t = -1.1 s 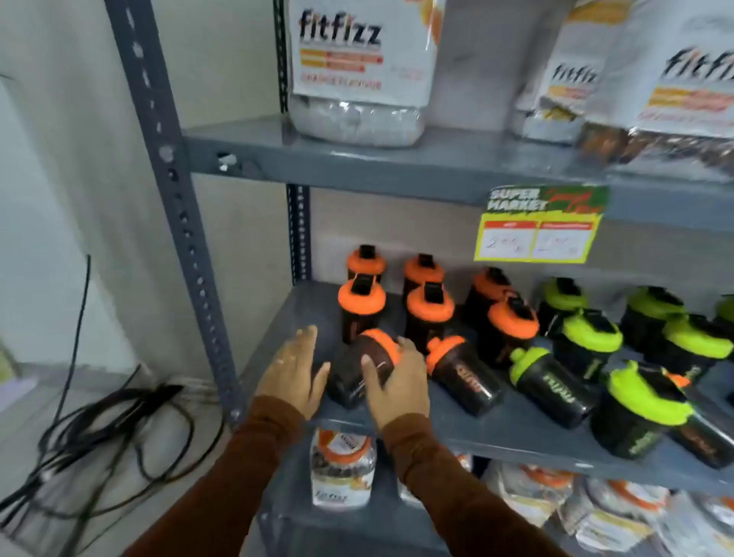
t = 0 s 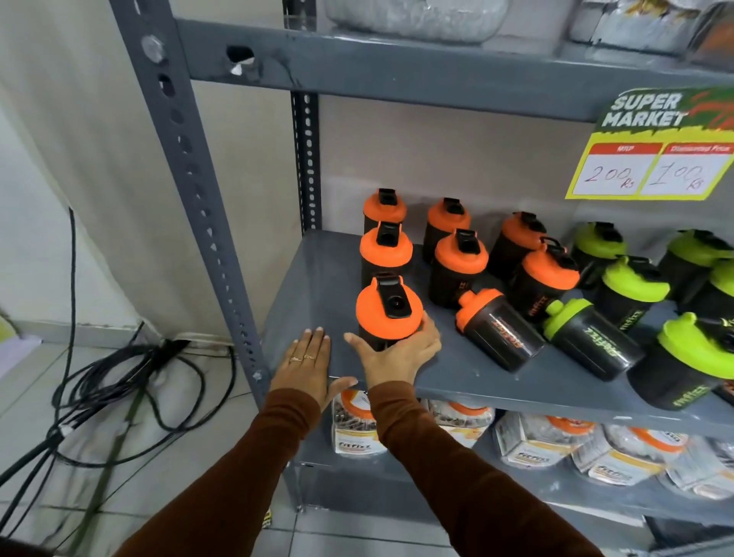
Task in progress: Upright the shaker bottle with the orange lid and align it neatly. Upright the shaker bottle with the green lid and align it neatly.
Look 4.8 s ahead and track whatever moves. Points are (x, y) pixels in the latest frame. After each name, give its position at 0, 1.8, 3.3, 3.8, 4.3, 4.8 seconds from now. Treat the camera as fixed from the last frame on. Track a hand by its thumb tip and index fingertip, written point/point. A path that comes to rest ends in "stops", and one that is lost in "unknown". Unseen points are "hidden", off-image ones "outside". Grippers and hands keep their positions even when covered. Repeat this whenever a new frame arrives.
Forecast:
black shaker bottle with orange lid: (388, 315) (374, 322) stops
black shaker bottle with green lid: (592, 339) (574, 326) outside stops
black shaker bottle with orange lid: outside outside outside outside outside (585, 335)
left hand: (355, 376)/(323, 329) (556, 420)/(541, 371) (605, 405)/(558, 358) (605, 407)/(558, 358) (636, 414)/(541, 359) (568, 403)/(520, 361)
right hand: (342, 335)/(415, 312) (566, 349)/(601, 295) outside (733, 362)/outside outside (567, 355)/(605, 302)

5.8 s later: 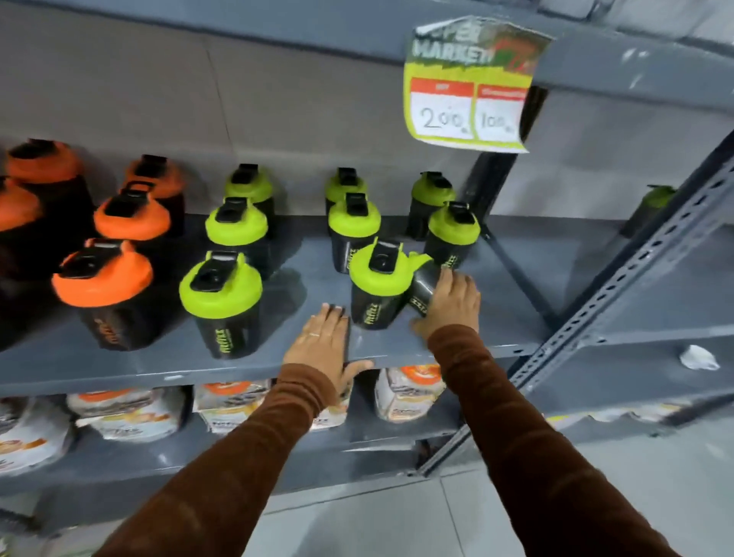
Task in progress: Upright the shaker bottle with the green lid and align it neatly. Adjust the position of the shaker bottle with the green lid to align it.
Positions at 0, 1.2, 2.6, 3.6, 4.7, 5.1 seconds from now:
black shaker bottle with green lid: (380, 284) (377, 282) (372, 298) stops
black shaker bottle with green lid: (429, 285) (471, 288) (475, 298) stops
left hand: (374, 358)/(342, 314) (394, 323)/(355, 287) (391, 337)/(347, 310) (388, 344)/(348, 312) (375, 328)/(350, 306) (373, 326)/(347, 305)
right hand: (413, 320)/(447, 272) (444, 325)/(479, 293) (452, 344)/(475, 318) stops

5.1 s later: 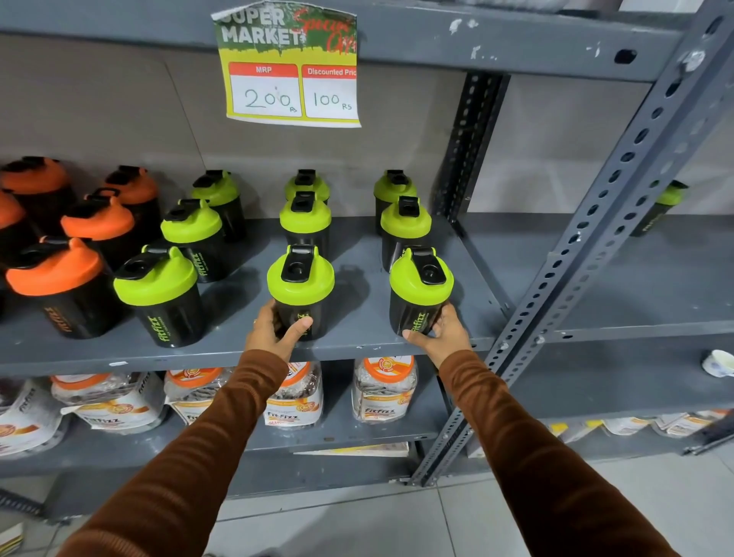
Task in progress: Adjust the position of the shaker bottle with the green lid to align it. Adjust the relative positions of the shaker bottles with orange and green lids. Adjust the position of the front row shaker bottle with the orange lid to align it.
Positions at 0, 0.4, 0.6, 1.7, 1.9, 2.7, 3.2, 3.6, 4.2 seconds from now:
black shaker bottle with green lid: (300, 291) (301, 291) (303, 290) (321, 294) stops
black shaker bottle with orange lid: (63, 288) (63, 288) (63, 288) (73, 288) (63, 295) (61, 296) (63, 298) (73, 297) (83, 297)
black shaker bottle with green lid: (162, 296) (162, 296) (162, 296) (171, 293) stops
left hand: (307, 316)/(287, 297) (310, 317)/(288, 295) (313, 332)/(280, 296) (96, 332)/(61, 286) (86, 340)/(57, 292) (79, 343)/(65, 308) (73, 358)/(69, 313) (81, 351)/(71, 311) outside
right hand: (400, 336)/(423, 308) (400, 343)/(425, 302) (421, 345)/(458, 314) (136, 333)/(197, 298) (138, 344)/(198, 303) (134, 348)/(188, 306) (146, 353)/(201, 303) (147, 353)/(197, 301) outside

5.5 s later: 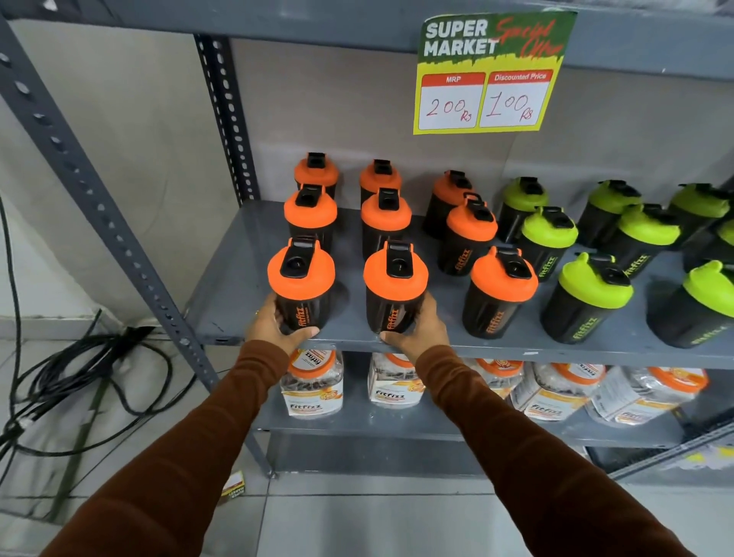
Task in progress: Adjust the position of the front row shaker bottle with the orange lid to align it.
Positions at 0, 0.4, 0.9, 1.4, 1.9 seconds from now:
right hand: (380, 334)/(411, 293) (374, 335)/(404, 306) stops

